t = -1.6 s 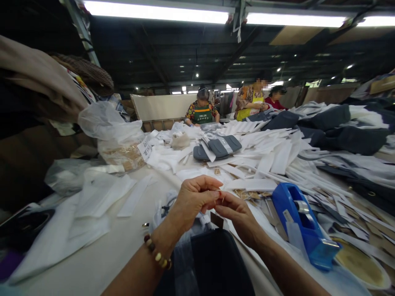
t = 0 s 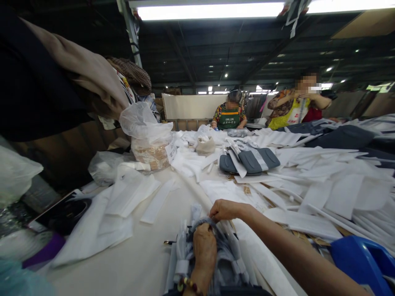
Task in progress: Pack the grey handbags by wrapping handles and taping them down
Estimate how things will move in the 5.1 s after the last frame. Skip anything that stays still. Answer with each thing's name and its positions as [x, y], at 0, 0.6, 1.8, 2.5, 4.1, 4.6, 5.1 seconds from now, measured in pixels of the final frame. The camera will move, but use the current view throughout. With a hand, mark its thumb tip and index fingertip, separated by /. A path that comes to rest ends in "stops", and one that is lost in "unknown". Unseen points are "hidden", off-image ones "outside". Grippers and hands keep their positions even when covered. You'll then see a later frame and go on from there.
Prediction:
grey handbag with wrapped handles: [215, 284] [217, 283] [213, 289] [213, 289] outside [197, 289] outside
brown hang tag with string: hidden hidden [223, 250] [214, 249] hidden hidden hidden
left hand: [206, 227]/[215, 229] [208, 227]/[215, 236] [211, 245]/[214, 255] [231, 282]/[231, 264] outside/[175, 289] [138, 250]/[141, 247] [159, 215]/[151, 208]
right hand: [208, 224]/[211, 223] [214, 212]/[217, 211] [220, 245]/[219, 231] [215, 240]/[221, 231] [250, 287]/[232, 271] [225, 263]/[202, 244] [257, 235]/[258, 229]

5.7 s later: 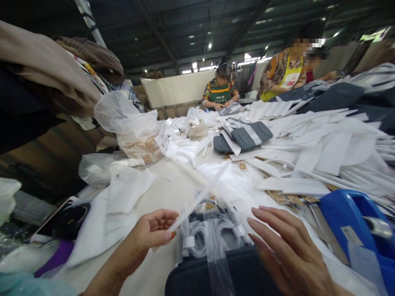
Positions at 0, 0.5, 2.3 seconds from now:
grey handbag with wrapped handles: [219, 263] [219, 263] [231, 246]
white foam strip: [199, 199] [282, 278] [292, 274]
left hand: [174, 233]/[178, 219] [254, 262]/[259, 287] outside
right hand: [265, 239]/[251, 228] outside/[293, 272] outside/[304, 294]

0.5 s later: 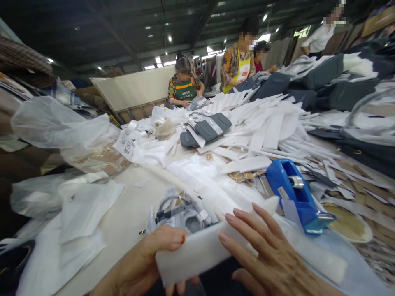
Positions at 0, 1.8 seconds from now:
grey handbag with wrapped handles: [201, 275] [196, 231]
white foam strip: [213, 244] [237, 237]
left hand: [187, 241]/[200, 258] [226, 260]/[227, 262]
right hand: [241, 253]/[221, 237] [246, 251]/[248, 248]

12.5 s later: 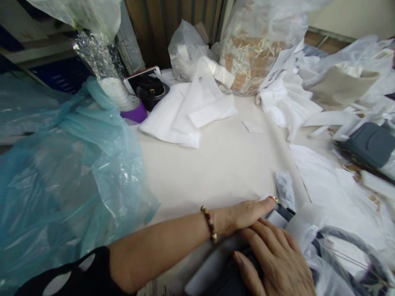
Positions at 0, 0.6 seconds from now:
grey handbag with wrapped handles: [278, 263] [271, 272]
left hand: [274, 200]/[276, 226] [202, 276]/[212, 283]

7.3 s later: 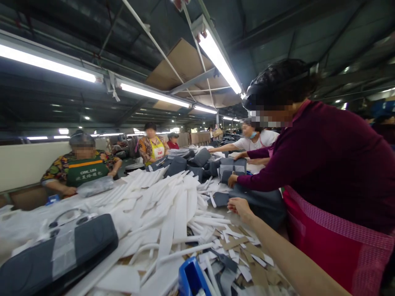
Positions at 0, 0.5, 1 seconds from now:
right hand: [227, 198]/[227, 199] [233, 203]/[233, 207] [192, 200]/[189, 195]

